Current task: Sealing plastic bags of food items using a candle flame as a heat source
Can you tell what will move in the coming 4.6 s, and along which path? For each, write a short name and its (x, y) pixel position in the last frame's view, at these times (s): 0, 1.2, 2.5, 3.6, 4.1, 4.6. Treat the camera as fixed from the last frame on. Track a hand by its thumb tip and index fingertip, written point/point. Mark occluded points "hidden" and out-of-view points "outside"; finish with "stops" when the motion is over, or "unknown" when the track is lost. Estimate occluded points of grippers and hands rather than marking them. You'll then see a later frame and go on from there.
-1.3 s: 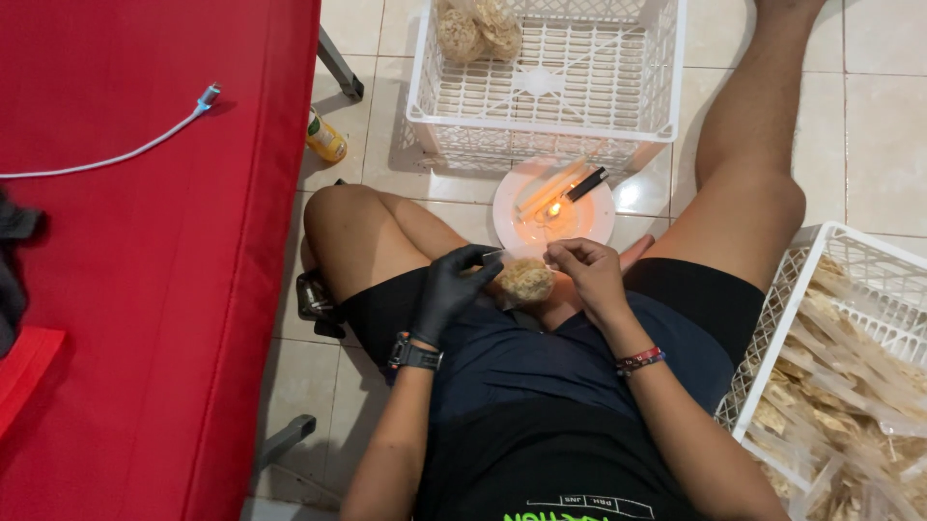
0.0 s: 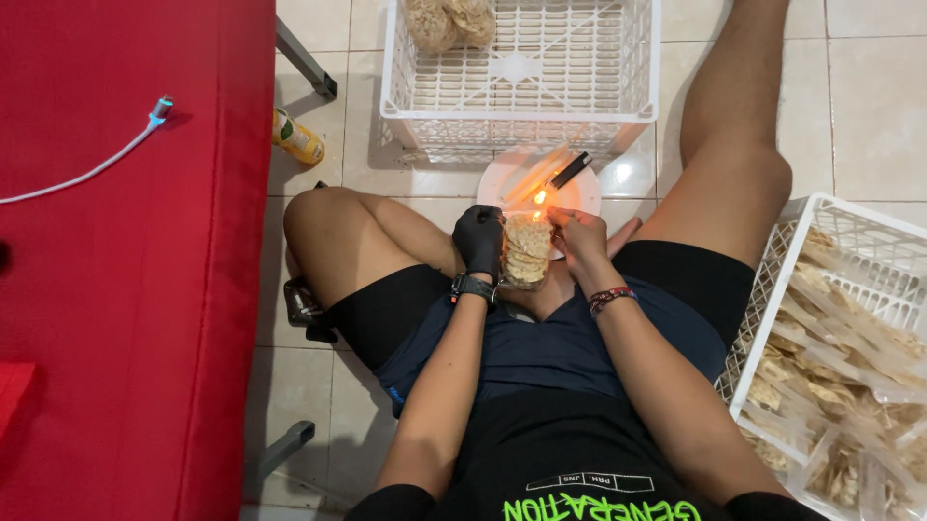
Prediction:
clear plastic bag of round chips: (526, 249) (523, 255) (543, 249) (554, 248) (572, 247) (537, 263)
left hand: (497, 211)/(500, 215) (485, 217)/(488, 225) (513, 208)/(511, 213) (526, 206)/(522, 213) (548, 205)/(541, 212) (506, 234)/(501, 231)
right hand: (545, 208)/(547, 212) (533, 207)/(537, 215) (561, 204)/(566, 212) (575, 204)/(581, 211) (597, 203)/(601, 211) (555, 217)/(558, 217)

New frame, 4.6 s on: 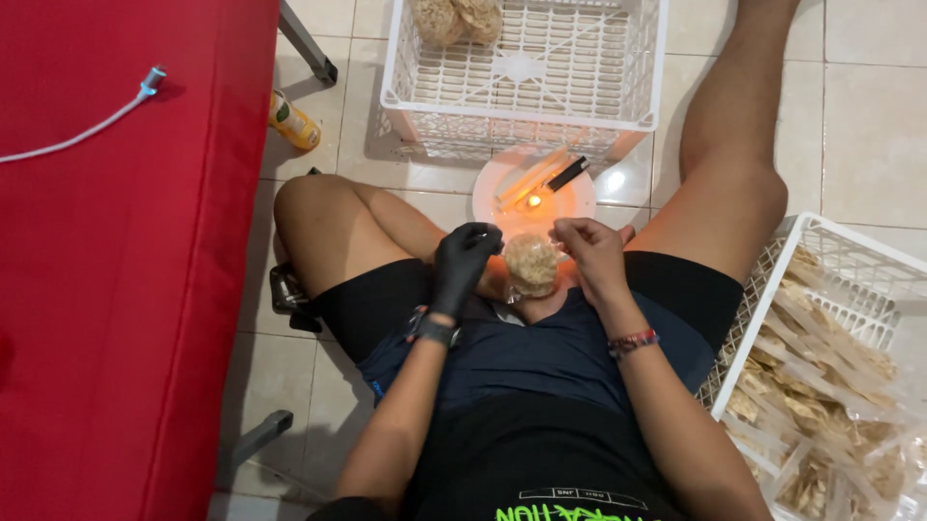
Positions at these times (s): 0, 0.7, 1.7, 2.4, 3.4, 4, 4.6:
clear plastic bag of round chips: (532, 266) (541, 274) (566, 279) (574, 280) (591, 274) (622, 284) (640, 321)
left hand: (503, 234)/(498, 231) (519, 262)/(514, 255) (579, 272)/(574, 251) (588, 257)/(586, 250) (595, 263)/(593, 229) (618, 316)/(625, 271) (630, 354)/(614, 299)
right hand: (554, 222)/(557, 222) (561, 253)/(563, 248) (579, 263)/(579, 257) (583, 264)/(581, 259) (607, 258)/(608, 249) (681, 286)/(694, 227) (668, 296)/(658, 277)

